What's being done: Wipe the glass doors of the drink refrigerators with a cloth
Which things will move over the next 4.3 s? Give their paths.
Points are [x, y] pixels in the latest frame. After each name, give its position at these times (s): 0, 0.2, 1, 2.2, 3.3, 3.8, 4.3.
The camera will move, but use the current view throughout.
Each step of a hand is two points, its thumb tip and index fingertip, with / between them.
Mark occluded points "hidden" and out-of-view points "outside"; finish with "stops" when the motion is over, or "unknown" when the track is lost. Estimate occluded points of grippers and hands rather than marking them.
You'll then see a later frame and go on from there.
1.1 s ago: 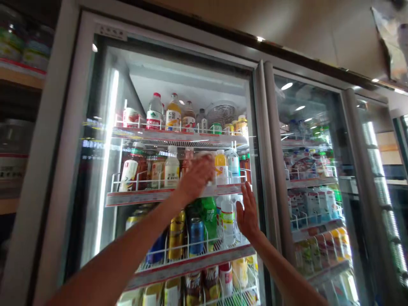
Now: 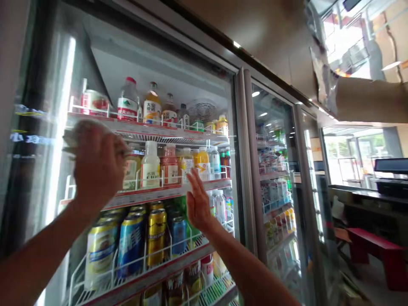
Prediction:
crumpled whitish cloth: [89, 138] [180, 162] [185, 157] [179, 178] [224, 163] [175, 170] [161, 192]
left hand: [138, 159]/[137, 140] [177, 178]/[183, 160] [133, 193]/[124, 167] [68, 233]/[48, 205] unknown
right hand: [191, 194]/[191, 174] [193, 190]/[193, 171] [188, 173]/[187, 157] [179, 199]/[176, 182] [207, 182]/[208, 166] [171, 194]/[171, 175] [146, 223]/[143, 200]

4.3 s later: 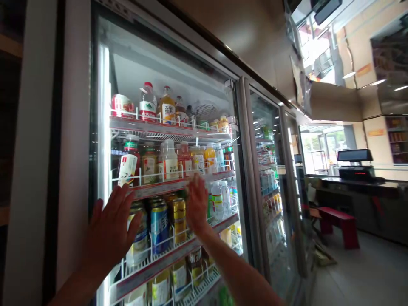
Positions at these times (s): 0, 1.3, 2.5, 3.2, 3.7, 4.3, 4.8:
crumpled whitish cloth: [196, 178] [215, 190] [174, 212] [244, 169] [230, 147] [203, 125] [170, 115]
left hand: [141, 216]/[136, 195] [143, 246]/[144, 223] [135, 260]/[136, 238] [150, 219]/[148, 199] [151, 190]/[142, 170] [135, 175]/[121, 153] [114, 173]/[100, 147]
right hand: [188, 202]/[185, 185] [217, 204]/[213, 192] [180, 232]/[176, 214] [233, 180]/[234, 169] [223, 158]/[223, 148] [200, 142]/[198, 131] [175, 137]/[169, 123]

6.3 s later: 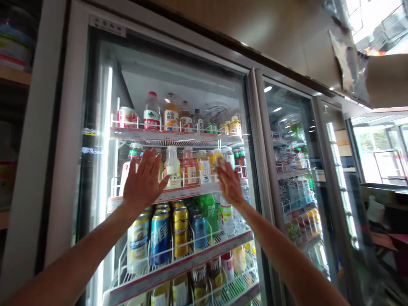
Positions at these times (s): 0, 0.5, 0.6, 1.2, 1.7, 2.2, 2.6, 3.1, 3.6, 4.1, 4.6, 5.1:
crumpled whitish cloth: [220, 163] [241, 171] [214, 173] [96, 260] [184, 168] [212, 179] [252, 173] [250, 178] [157, 226] [187, 186] [197, 212] [218, 211]
left hand: [169, 176]/[163, 154] [177, 207]/[177, 185] [174, 208]/[175, 186] [81, 247]/[69, 222] [124, 238]/[119, 214] [177, 218]/[176, 198] [180, 217]/[179, 197] [176, 220]/[174, 201] [130, 243]/[125, 220] [119, 256]/[116, 234] [153, 250]/[150, 227] [177, 226]/[175, 206]
right hand: [224, 177]/[220, 166] [225, 190]/[226, 176] [214, 195]/[215, 180] [121, 255]/[96, 248] [175, 207]/[171, 190] [211, 204]/[207, 190] [247, 194]/[248, 181] [239, 195]/[240, 182] [172, 224]/[162, 210] [176, 223]/[172, 206] [207, 218]/[204, 204] [225, 216]/[220, 204]

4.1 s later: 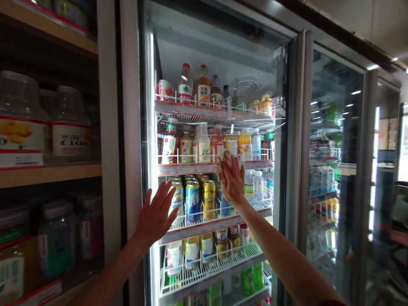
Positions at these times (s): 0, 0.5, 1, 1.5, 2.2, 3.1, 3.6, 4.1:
crumpled whitish cloth: [226, 159] [231, 183] [248, 185] [259, 161] [254, 144] [212, 135] hidden hidden
left hand: [176, 207]/[176, 189] [201, 206]/[201, 187] [218, 191]/[219, 173] [264, 172]/[267, 158] [258, 151]/[260, 139] [225, 140]/[227, 126] [241, 149]/[247, 137] [257, 143]/[263, 132]
right hand: [216, 189]/[214, 174] [240, 189]/[239, 177] [255, 190]/[251, 179] [245, 184]/[249, 168] [274, 177]/[282, 164] [260, 160]/[267, 146] [263, 161]/[267, 148] [276, 158]/[284, 145]

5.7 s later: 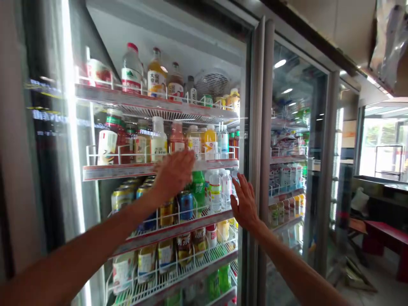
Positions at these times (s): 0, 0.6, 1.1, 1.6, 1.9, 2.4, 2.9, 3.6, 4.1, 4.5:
crumpled whitish cloth: hidden [110, 204] [120, 145] [214, 158] [217, 152] [220, 141] [215, 148] [188, 99] [182, 90] [169, 89]
left hand: [191, 182]/[193, 172] [119, 213]/[137, 201] [161, 163]/[166, 146] [230, 165]/[237, 154] [246, 186]/[253, 180] [242, 159]/[248, 147] [228, 148]/[236, 138] [212, 106]/[212, 90] [207, 94]/[204, 79] [193, 98]/[189, 82]
right hand: [234, 197]/[234, 180] [199, 197]/[193, 181] [211, 193]/[209, 176] [255, 194]/[255, 178] [273, 199]/[271, 184] [268, 189]/[267, 173] [249, 162]/[249, 146] [251, 150]/[253, 133] [248, 147]/[249, 131] [232, 139]/[233, 124]

